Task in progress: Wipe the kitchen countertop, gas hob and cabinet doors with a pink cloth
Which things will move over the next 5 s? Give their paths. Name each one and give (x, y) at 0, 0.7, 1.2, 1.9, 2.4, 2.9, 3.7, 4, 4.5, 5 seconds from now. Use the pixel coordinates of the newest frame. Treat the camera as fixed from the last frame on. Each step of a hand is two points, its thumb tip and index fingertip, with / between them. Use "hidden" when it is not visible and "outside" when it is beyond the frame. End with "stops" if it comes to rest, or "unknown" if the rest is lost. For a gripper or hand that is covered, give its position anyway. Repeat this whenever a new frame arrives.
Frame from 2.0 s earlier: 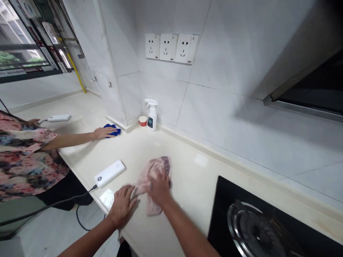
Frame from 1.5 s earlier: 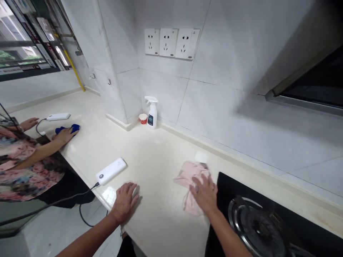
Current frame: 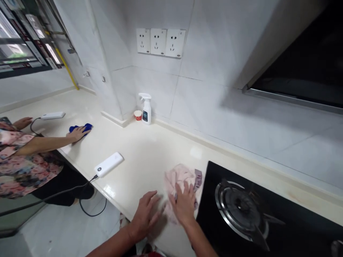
pink cloth with purple band: (183, 188) (177, 190) (169, 191) (118, 185) (178, 235) (125, 190) (176, 236) (154, 223) (135, 185) (159, 204)
left hand: (157, 211)/(160, 198) (191, 202)/(188, 181) (173, 206)/(175, 188) (116, 194)/(119, 182) outside/(195, 252) (123, 204)/(127, 188) outside (143, 233)/(153, 234) (130, 179)/(135, 169) (156, 221)/(163, 202)
right hand: (172, 194)/(176, 184) (200, 218)/(203, 210) (207, 222)/(207, 212) (206, 220)/(205, 211) (206, 219)/(206, 211) (206, 220)/(206, 212) (207, 217)/(206, 208) stops

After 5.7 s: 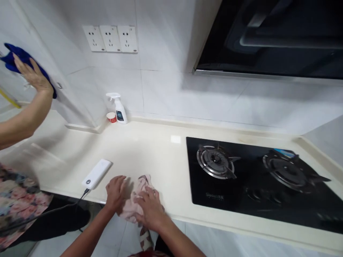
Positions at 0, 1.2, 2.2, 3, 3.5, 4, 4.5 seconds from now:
pink cloth with purple band: (138, 200) (186, 217) (148, 210) (233, 193) (232, 187) (188, 190) (182, 164)
right hand: (134, 214)/(133, 199) (189, 229)/(188, 217) (141, 219)/(138, 212) (230, 189)/(239, 185) (227, 180)/(236, 178) (183, 188)/(188, 182) (180, 161)/(184, 158)

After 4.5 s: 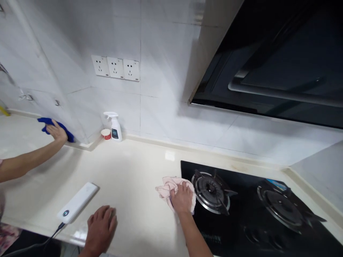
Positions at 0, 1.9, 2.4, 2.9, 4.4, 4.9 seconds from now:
pink cloth with purple band: (176, 193) (200, 163) (207, 155) hidden (169, 190) (174, 188)
right hand: (174, 190)/(179, 186) (199, 161)/(202, 161) (210, 151)/(210, 155) unknown

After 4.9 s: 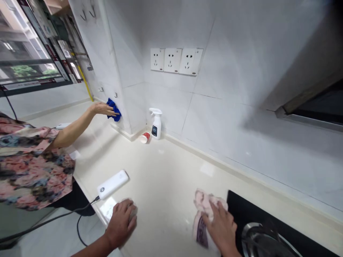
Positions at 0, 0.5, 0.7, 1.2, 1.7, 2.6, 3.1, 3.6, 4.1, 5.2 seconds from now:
pink cloth with purple band: (208, 218) (163, 216) (144, 216) (205, 192) (157, 240) (155, 256) (157, 252) outside outside outside
left hand: (134, 215)/(136, 209) (132, 214)/(135, 207) (131, 214)/(132, 203) (134, 213)/(135, 205) (135, 213)/(136, 206) (122, 222)/(126, 217) (142, 236)/(147, 227) (163, 227)/(166, 212) (164, 245)/(161, 243) outside/(143, 252)

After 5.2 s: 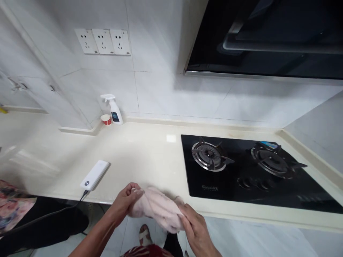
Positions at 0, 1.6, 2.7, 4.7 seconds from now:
pink cloth with purple band: (158, 208) (173, 195) (162, 170) (255, 199)
left hand: (142, 192)/(142, 190) (152, 227)/(161, 215) (136, 176)/(141, 173) (128, 183)/(128, 181)
right hand: (182, 216)/(173, 207) (197, 221)/(186, 207) (184, 188)/(179, 184) (238, 197)/(247, 197)

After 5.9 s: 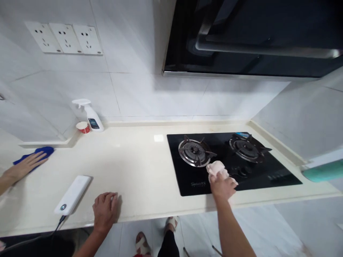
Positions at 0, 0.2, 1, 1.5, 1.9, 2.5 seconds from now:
pink cloth with purple band: (220, 176) (197, 185) (222, 196) (130, 226) (168, 190) (163, 165)
left hand: (116, 197)/(116, 195) (116, 196)/(116, 194) (117, 198)/(117, 194) (105, 205)/(108, 199) (107, 222)/(109, 217) (137, 211)/(140, 206)
right hand: (216, 173)/(220, 173) (191, 189)/(193, 183) (216, 198)/(219, 199) (126, 232)/(124, 229) (170, 189)/(175, 178) (160, 176)/(164, 165)

